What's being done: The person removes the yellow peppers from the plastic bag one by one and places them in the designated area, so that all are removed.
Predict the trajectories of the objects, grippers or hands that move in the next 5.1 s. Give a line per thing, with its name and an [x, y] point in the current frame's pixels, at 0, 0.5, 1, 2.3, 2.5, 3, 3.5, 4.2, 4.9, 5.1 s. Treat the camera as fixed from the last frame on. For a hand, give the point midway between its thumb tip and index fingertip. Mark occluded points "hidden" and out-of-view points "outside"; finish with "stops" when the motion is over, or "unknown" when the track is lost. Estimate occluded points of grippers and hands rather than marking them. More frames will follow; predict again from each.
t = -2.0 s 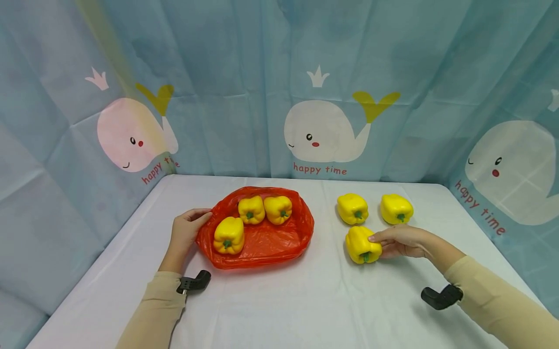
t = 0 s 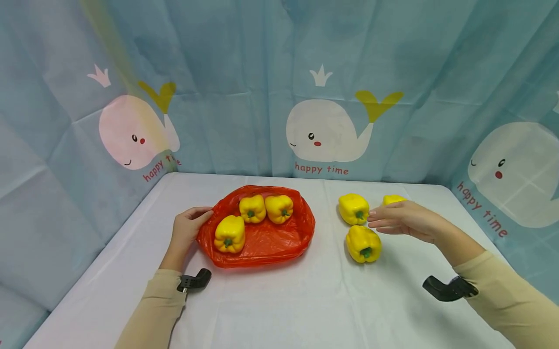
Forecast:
right hand: [367, 217] [331, 216] [297, 220] [244, 226] [241, 226] [236, 228] [235, 228] [233, 228] [239, 230] [241, 230]

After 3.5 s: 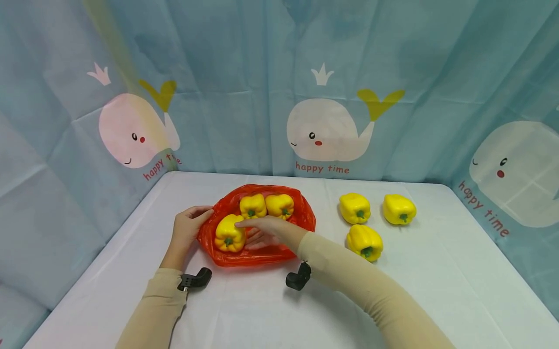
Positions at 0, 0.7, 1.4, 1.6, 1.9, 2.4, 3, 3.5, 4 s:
yellow bell pepper: [230, 234] [229, 233] [237, 233] [240, 233] [246, 230] [268, 225] [302, 208] [334, 201] [363, 193]
right hand: [236, 227] [234, 227] [240, 230] [242, 230] [249, 227] [274, 221] [309, 205] [342, 202] [371, 190]

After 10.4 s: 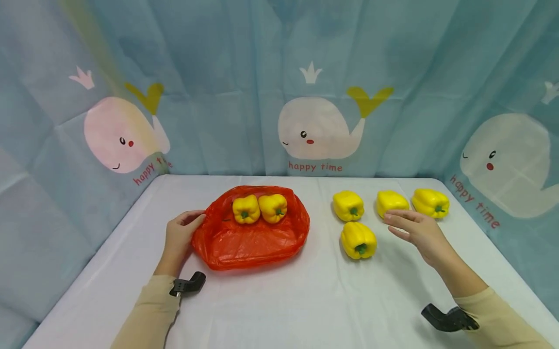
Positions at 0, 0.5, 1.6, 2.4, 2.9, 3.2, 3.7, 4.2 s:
right hand: [381, 216] [342, 214] [275, 206] [269, 205] [266, 206] [264, 206] stops

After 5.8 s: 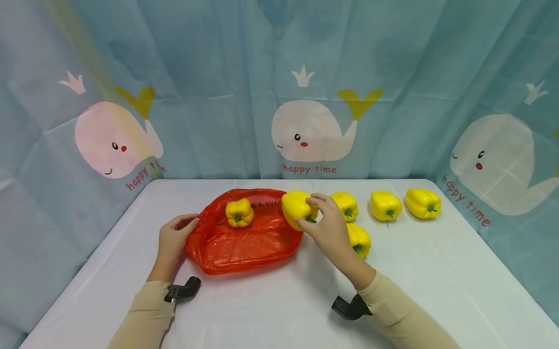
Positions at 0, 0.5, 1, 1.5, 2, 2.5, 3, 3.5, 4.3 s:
yellow bell pepper: [298, 209] [322, 209] [345, 210] [374, 216] [398, 230] [404, 238] [404, 239] stops
right hand: [296, 211] [322, 212] [347, 215] [379, 222] [404, 233] [409, 239] [409, 242] stops

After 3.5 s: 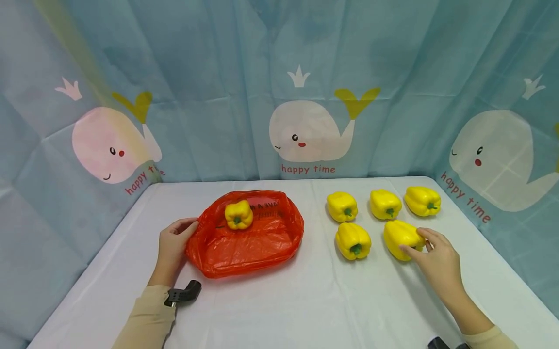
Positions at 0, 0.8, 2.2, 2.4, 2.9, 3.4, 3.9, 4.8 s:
right hand: [409, 243] [408, 242] [277, 210] [262, 210] [240, 211] [232, 209] stops

